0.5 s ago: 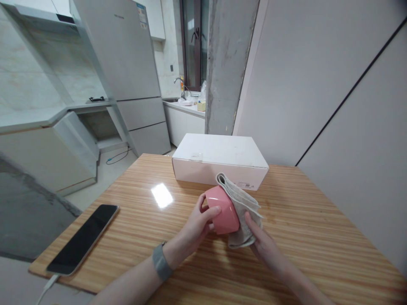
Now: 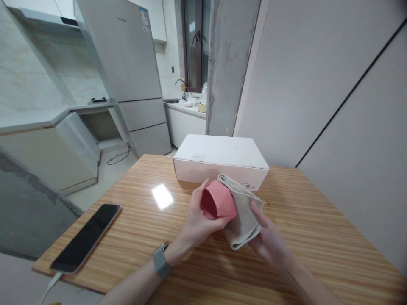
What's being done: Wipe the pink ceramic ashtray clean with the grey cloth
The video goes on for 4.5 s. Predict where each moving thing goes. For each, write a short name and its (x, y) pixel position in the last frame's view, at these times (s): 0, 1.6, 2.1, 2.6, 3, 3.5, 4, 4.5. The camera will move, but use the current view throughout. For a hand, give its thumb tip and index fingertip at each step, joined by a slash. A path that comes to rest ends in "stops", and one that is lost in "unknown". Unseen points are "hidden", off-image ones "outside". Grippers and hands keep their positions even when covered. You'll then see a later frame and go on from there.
pink ceramic ashtray: (218, 202) (206, 193) (241, 214) (291, 215) (292, 214) (285, 216) stops
grey cloth: (244, 215) (273, 232) (319, 297) (317, 294) stops
left hand: (227, 218)/(208, 182) (218, 207)/(203, 179) (254, 235)/(239, 195) (309, 238)/(288, 198) (310, 235)/(288, 198) (275, 221)/(276, 214) (211, 253)/(203, 274) (213, 257)/(204, 278)
right hand: (248, 200)/(236, 203) (281, 223)/(276, 219) (323, 279)/(317, 258) (347, 270)/(339, 263) (349, 274)/(338, 275) (315, 266)/(296, 266) (228, 265)/(237, 291) (230, 271)/(231, 295)

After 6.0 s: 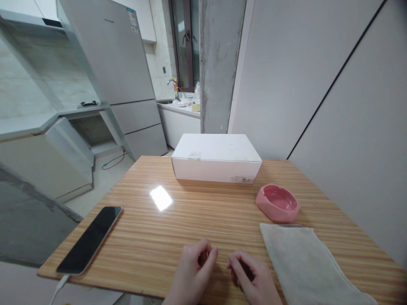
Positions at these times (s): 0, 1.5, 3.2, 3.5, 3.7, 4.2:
pink ceramic ashtray: (278, 203) (278, 203) (283, 203) (282, 203) (270, 202) (167, 190)
left hand: (217, 248)/(209, 268) (217, 249)/(209, 268) (301, 228)/(266, 178) (302, 219)/(280, 188) (282, 212)/(267, 188) (175, 193)/(165, 180)
right hand: (229, 257)/(231, 277) (228, 257)/(228, 275) (234, 251)/(234, 269) (234, 251)/(235, 269) (234, 251)/(234, 268) (233, 254)/(230, 267)

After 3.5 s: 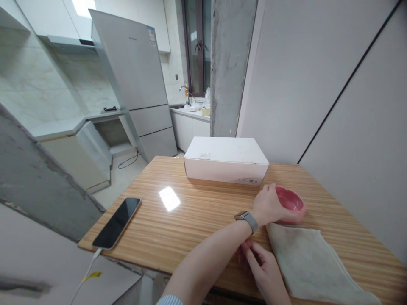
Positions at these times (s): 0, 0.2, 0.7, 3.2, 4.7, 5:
pink ceramic ashtray: (289, 204) (275, 202) (180, 187) (175, 187) stops
grey cloth: (313, 265) (313, 265) (313, 265) (163, 229) stops
left hand: (307, 220)/(287, 191) (286, 211)/(273, 189) (187, 189)/(178, 178) (155, 222)/(159, 209) (235, 243)/(237, 258) (235, 244)/(237, 257)

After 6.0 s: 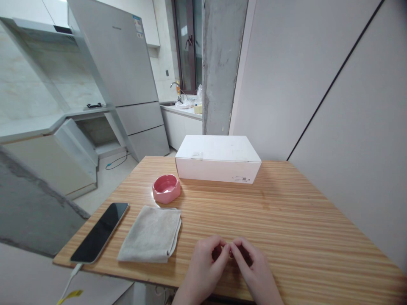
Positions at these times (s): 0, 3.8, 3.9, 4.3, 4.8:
pink ceramic ashtray: (167, 188) (167, 188) (167, 188) (167, 188) (184, 183)

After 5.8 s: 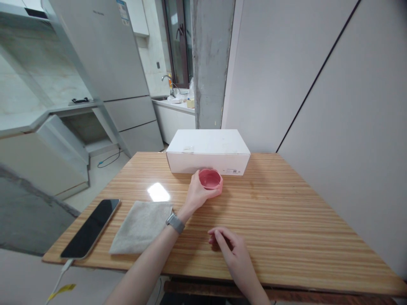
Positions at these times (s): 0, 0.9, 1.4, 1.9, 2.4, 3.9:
pink ceramic ashtray: (211, 181) (209, 183) (209, 183) (210, 183) (213, 182) (207, 207)
grey cloth: (142, 227) (195, 229) (219, 231) (250, 214) (235, 175) (214, 186)
right hand: (216, 231)/(208, 237) (221, 225)/(215, 241) (225, 210)/(209, 220) (256, 204)/(244, 202) (233, 167)/(227, 169) (209, 205)/(201, 197)

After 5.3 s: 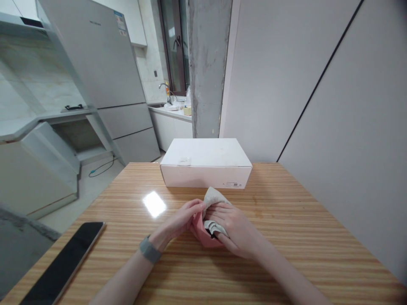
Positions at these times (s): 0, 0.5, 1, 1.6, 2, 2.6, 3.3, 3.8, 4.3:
pink ceramic ashtray: hidden (212, 220) (205, 230) (210, 217) (205, 234) (210, 213) (210, 224) (207, 230) (211, 218)
grey cloth: (216, 211) (221, 203) (215, 212) (222, 203) (215, 213) (225, 202) (220, 204) (217, 210) (223, 203)
right hand: (210, 232)/(202, 226) (215, 223)/(205, 215) (211, 237)/(200, 228) (215, 227)/(206, 214) (210, 237)/(201, 230) (215, 222)/(207, 212) (213, 225)/(206, 222) (210, 236)/(203, 226) (213, 221)/(205, 217)

